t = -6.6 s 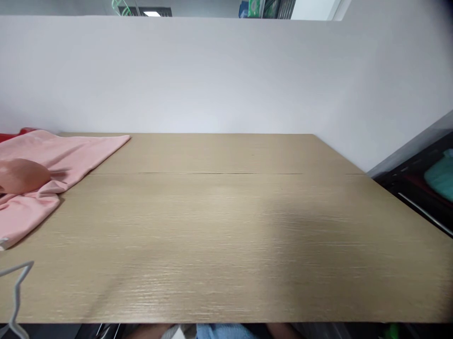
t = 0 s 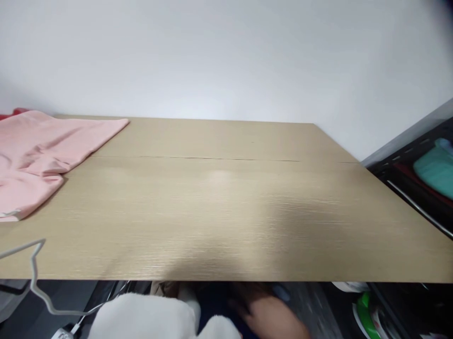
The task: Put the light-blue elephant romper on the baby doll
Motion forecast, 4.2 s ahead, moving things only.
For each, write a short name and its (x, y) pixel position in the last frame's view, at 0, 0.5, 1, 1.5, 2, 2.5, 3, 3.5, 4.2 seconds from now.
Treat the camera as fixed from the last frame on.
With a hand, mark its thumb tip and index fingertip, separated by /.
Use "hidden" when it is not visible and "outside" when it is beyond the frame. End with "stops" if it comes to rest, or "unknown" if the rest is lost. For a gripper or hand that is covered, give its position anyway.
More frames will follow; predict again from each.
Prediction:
baby doll in white top: (159, 320) (182, 303) (218, 277) (214, 221) (215, 212) (213, 215) (212, 212) (217, 197) (219, 174)

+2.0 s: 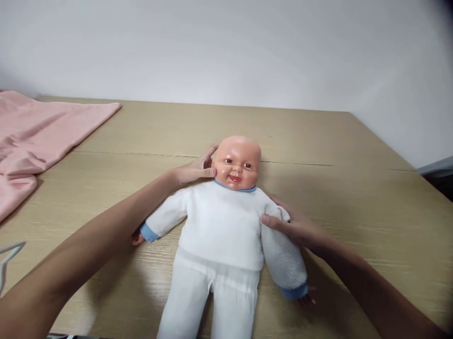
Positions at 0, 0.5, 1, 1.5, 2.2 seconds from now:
baby doll in white top: (221, 245) (218, 251) (216, 241) (224, 213) (227, 182)
left hand: (217, 173)/(233, 147) (216, 183)/(228, 154) (215, 186)/(222, 148) (220, 165)/(225, 135) (224, 139)/(225, 117)
right hand: (259, 218)/(251, 200) (252, 222)/(247, 218) (248, 206)/(248, 202) (250, 184)/(252, 181) (276, 185)/(278, 172)

